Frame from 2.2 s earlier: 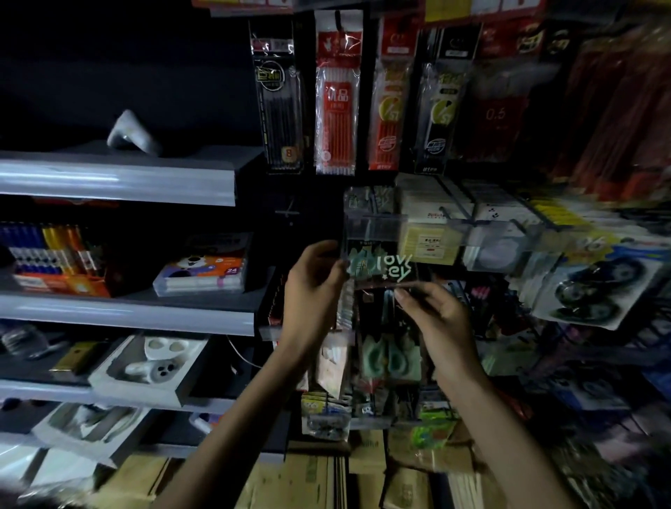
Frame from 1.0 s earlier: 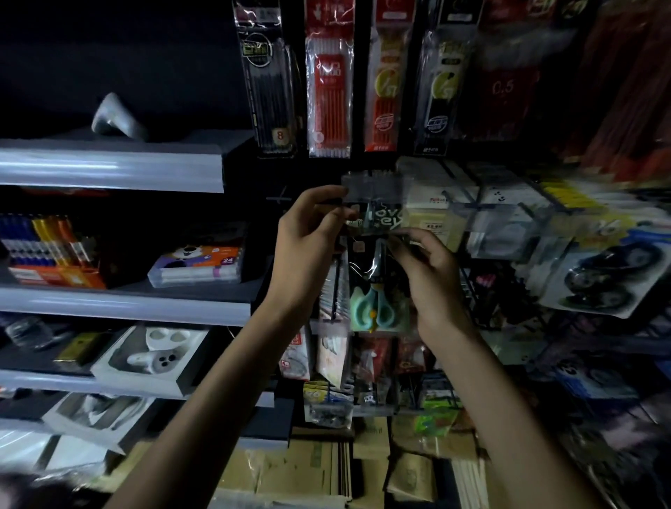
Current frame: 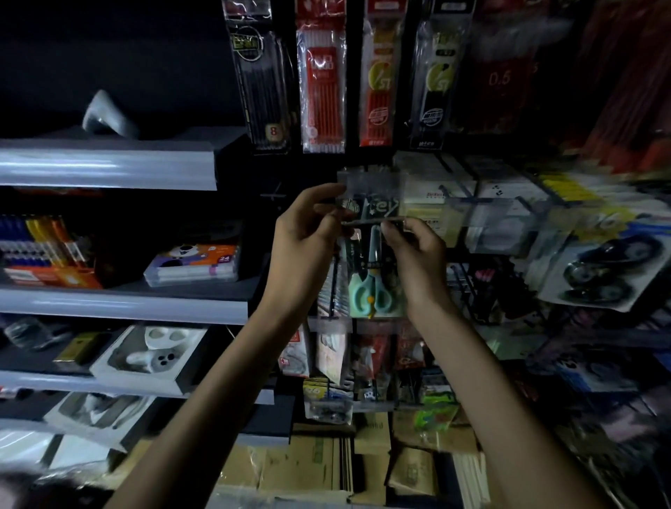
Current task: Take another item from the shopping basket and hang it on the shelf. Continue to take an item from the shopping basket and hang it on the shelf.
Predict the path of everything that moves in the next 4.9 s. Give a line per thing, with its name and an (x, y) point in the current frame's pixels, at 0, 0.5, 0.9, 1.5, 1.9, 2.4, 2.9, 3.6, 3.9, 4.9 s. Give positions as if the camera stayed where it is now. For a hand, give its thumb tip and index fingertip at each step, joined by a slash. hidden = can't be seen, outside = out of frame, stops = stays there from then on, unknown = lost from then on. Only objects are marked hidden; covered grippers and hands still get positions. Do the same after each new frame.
green scissors pack: (373, 264) (368, 262) (361, 257) (362, 257) (363, 255) (365, 240) (364, 234) (361, 232) (361, 230) hidden
clear plastic price tag holder: (369, 183) (369, 185) (367, 210) (367, 210) (367, 210) (367, 210) (367, 210) (367, 210) (367, 210) hidden
left hand: (332, 213)/(343, 192) (332, 218)/(345, 194) (321, 262)/(334, 240) (345, 287)/(335, 278) (345, 289)/(339, 269) (347, 277)/(340, 252) (346, 273)/(343, 247) (349, 272)/(351, 243) (337, 309)/(337, 289) outside
right hand: (383, 218)/(385, 220) (381, 219)/(380, 220) (382, 228)/(381, 235) (380, 286)/(389, 263) (373, 295)/(392, 262) (373, 271)/(391, 238) (362, 265)/(391, 232) (368, 270)/(379, 241) (389, 304)/(393, 277) outside

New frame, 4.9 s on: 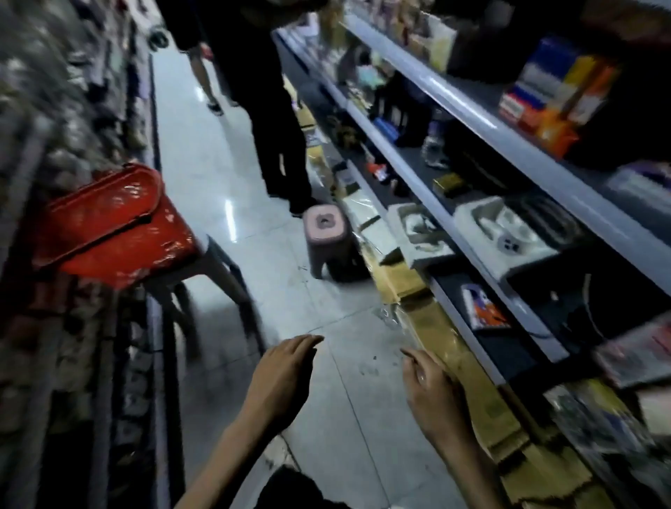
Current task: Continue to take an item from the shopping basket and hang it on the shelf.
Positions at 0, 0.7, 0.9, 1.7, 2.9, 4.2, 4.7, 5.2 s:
peach scissors pack: hidden hidden hidden hidden hidden (120, 232) (95, 243) (98, 242)
left hand: (311, 352)/(320, 342) (73, 301)/(78, 293) (85, 281)/(83, 275) (107, 248)/(105, 237) (109, 232)/(108, 242) (123, 228)/(122, 223) (89, 237)/(105, 237) (95, 237)/(97, 237)
right hand: (408, 359)/(398, 352) (133, 269)/(132, 259) (132, 252)/(130, 246) (143, 206)/(139, 199) (148, 237)/(140, 232) (128, 204)/(127, 215) (157, 236)/(154, 233) (147, 229)/(147, 228)

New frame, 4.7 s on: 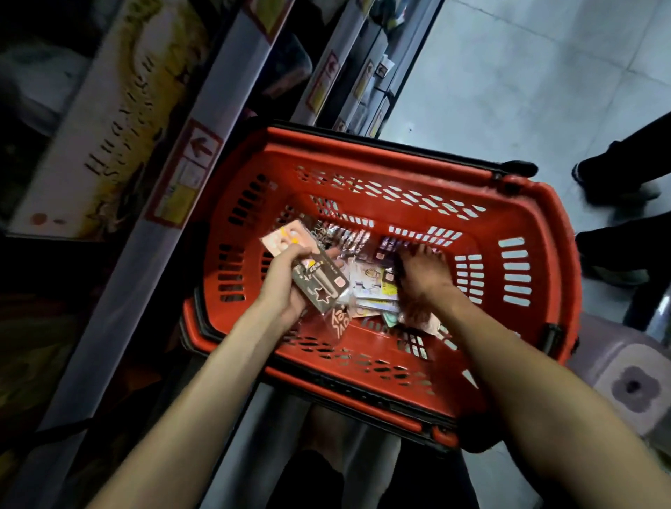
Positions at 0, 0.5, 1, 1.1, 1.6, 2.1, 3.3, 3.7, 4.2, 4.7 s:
peach scissors pack: (311, 273) (317, 269) (316, 259) (313, 254) (338, 246) (339, 249) (472, 328) outside hidden hidden
purple scissors pack: (390, 252) (383, 256) (392, 262) (390, 263) (371, 276) (373, 276) (654, 496) outside hidden hidden
left hand: (311, 255)/(333, 257) (319, 252)/(321, 248) (299, 237)/(308, 241) (300, 238)/(305, 241) (329, 250)/(327, 244) (348, 270)/(344, 238) (473, 324)/(490, 302) outside unknown
right hand: (405, 274)/(401, 248) (403, 272)/(403, 255) (388, 288)/(388, 292) (388, 287)/(388, 288) (378, 232)/(351, 250) (375, 253)/(360, 261) (663, 465)/outside outside unknown

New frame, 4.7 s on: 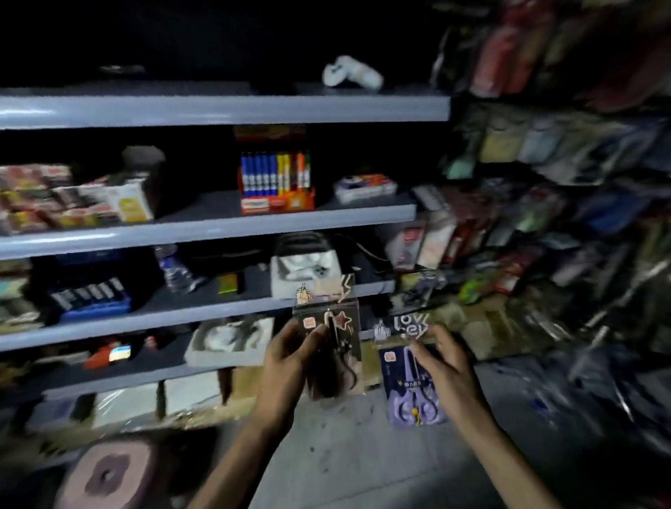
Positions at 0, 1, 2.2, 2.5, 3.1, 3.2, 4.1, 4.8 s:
peach scissors pack: (331, 341) (560, 230) (546, 177) (536, 180) (522, 163) (517, 163) (506, 161) (509, 158)
purple scissors pack: (410, 378) (596, 253) (558, 191) (553, 200) (537, 184) (532, 184) (519, 181) (522, 185)
clear plastic price tag holder: hidden (477, 140) (477, 140) (477, 140) (494, 118) (494, 117) (502, 116) (510, 132)
left hand: (323, 329)/(328, 331) (541, 223)/(540, 225) (518, 156)/(516, 157) (508, 137)/(507, 138) (520, 124)/(524, 116) (519, 128)/(522, 115) (513, 142)/(515, 117) (494, 170)/(480, 160)
right hand: (412, 344)/(413, 343) (614, 212)/(591, 231) (542, 160)/(537, 161) (537, 162)/(532, 164) (526, 143)/(526, 146) (524, 141)/(518, 143) (516, 135)/(509, 141) (514, 138)/(516, 150)

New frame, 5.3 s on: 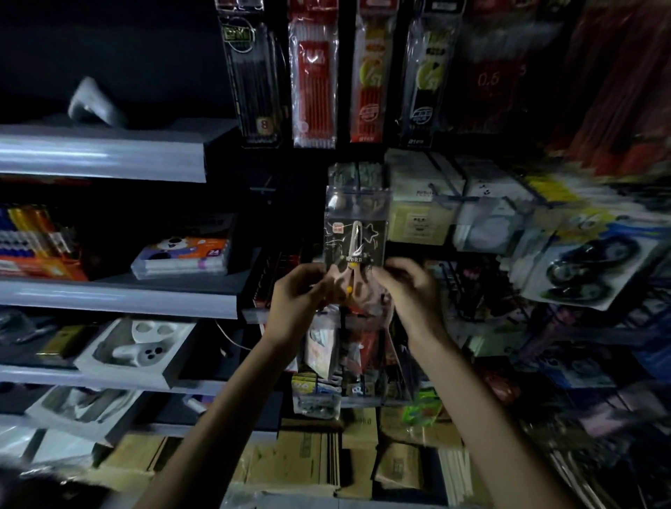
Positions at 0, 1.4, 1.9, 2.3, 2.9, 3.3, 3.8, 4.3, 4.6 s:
peach scissors pack: (354, 257) (351, 227) stops
purple scissors pack: (398, 341) (380, 322) (376, 319) (382, 326) (377, 337) (364, 317) (374, 298) (387, 302) (372, 280)
clear plastic price tag holder: (356, 204) (356, 204) (356, 204) (356, 204) (356, 204) (356, 204) (356, 204) (360, 201) (360, 180)
left hand: (332, 282)/(333, 276) (332, 276)/(319, 252) (331, 277)/(322, 252) (336, 276)/(326, 253) (362, 343)/(374, 341) (337, 310)/(346, 315) (332, 224)/(329, 214) (339, 202)/(345, 216) (328, 188)/(339, 190)
right hand: (377, 269)/(382, 266) (366, 263)/(371, 241) (362, 266)/(369, 241) (381, 265)/(392, 251) (399, 273)/(402, 272) (379, 300)/(375, 298) (389, 277)/(388, 277) (398, 273)/(399, 268) (388, 256)/(386, 250)

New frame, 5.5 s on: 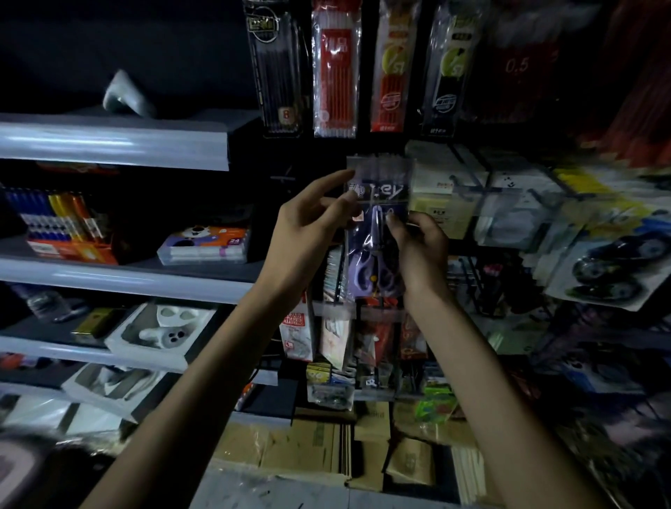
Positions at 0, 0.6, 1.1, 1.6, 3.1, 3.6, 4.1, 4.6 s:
purple scissors pack: (374, 241) (372, 242) (374, 242) (373, 243) (370, 221) stops
clear plastic price tag holder: (377, 170) (378, 192) stops
left hand: (349, 195)/(351, 171) (334, 238)/(344, 228) (354, 275)/(354, 274) (349, 276)/(350, 275) (351, 259)/(349, 248) (355, 258)/(346, 244) (356, 268)/(347, 247) (271, 373)/(260, 342)
right hand: (389, 212)/(389, 218) (389, 222)/(391, 231) (390, 242)/(396, 237) (389, 290)/(397, 270) (378, 267)/(385, 250) (379, 265)/(385, 251) (383, 268)/(397, 254) (304, 358)/(308, 326)

